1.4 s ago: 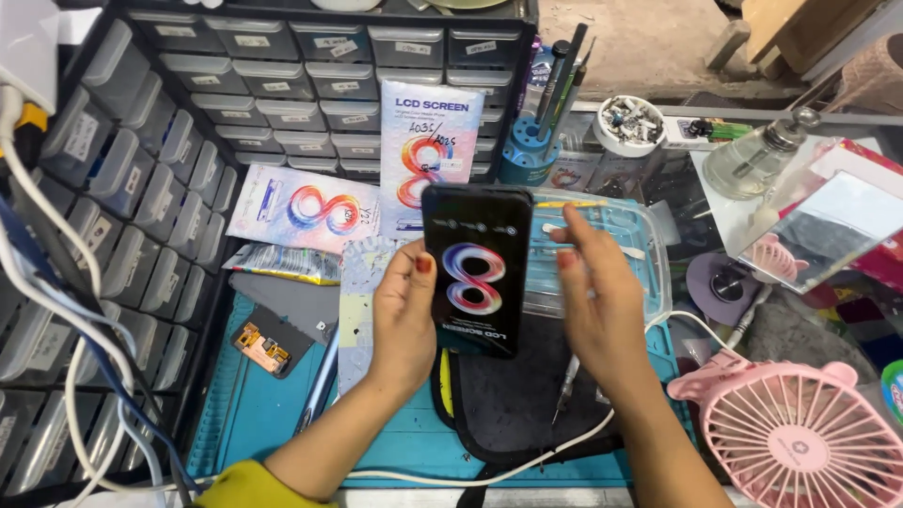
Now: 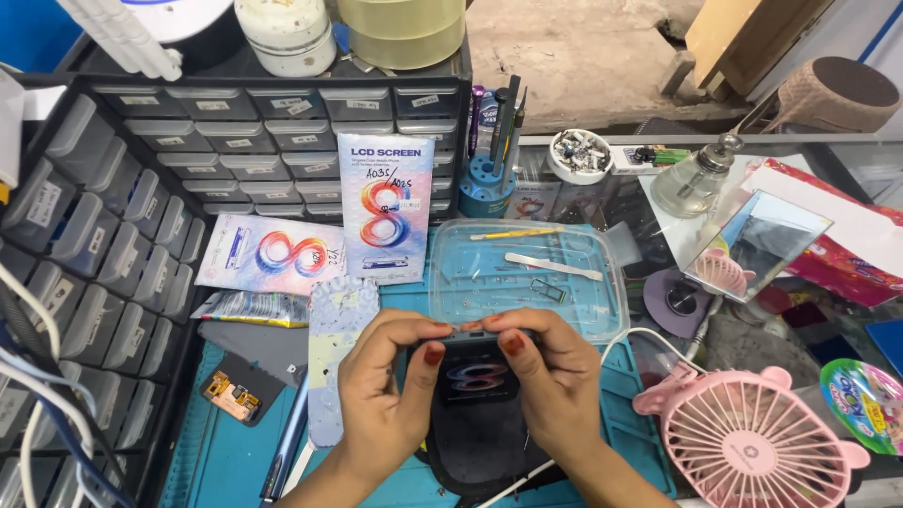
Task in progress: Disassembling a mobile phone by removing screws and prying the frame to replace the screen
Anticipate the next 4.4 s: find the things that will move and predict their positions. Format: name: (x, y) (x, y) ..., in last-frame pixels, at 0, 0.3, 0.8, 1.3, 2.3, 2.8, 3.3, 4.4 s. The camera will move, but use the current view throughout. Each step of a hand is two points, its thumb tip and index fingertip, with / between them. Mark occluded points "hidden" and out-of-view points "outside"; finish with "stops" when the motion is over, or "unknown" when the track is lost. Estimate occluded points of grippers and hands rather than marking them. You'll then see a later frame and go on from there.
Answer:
black smartphone with logo film on its screen: (476, 370) (460, 357) (457, 380) (450, 374) (438, 376) (437, 365) (419, 348) (407, 337)
left hand: (433, 342)/(445, 334) (398, 318)/(414, 309) (376, 339)/(418, 333) (431, 359)/(424, 327) (439, 364)/(437, 338) (427, 344)/(426, 319) (387, 301)/(384, 281) (335, 283)/(339, 269)
right hand: (510, 335)/(491, 327) (508, 328)/(505, 313) (486, 364)/(491, 359) (517, 315)/(498, 350) (456, 376)/(463, 362) (456, 367)/(457, 353) (448, 361)/(447, 337) (462, 350)/(456, 338)

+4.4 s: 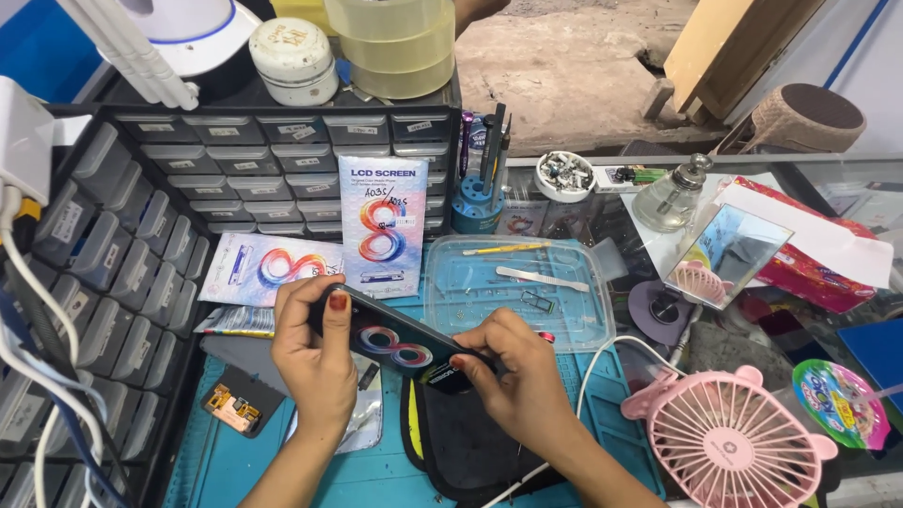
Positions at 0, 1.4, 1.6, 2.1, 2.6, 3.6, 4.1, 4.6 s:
black smartphone with logo film on its screen: (404, 344) (419, 317) (485, 322) (440, 352) (426, 363) (422, 352) (411, 343) (409, 341)
left hand: (337, 294)/(340, 281) (325, 286)/(344, 290) (390, 305)/(406, 308) (409, 332)/(424, 287) (414, 334)/(426, 322) (380, 290)/(391, 285) (405, 307)/(387, 291) (405, 305)/(388, 291)
right hand: (455, 356)/(450, 346) (433, 368)/(447, 327) (481, 347)/(493, 306) (436, 363)/(449, 365) (444, 366)/(445, 342) (447, 374)/(442, 357) (434, 369)/(431, 354) (435, 368)/(432, 350)

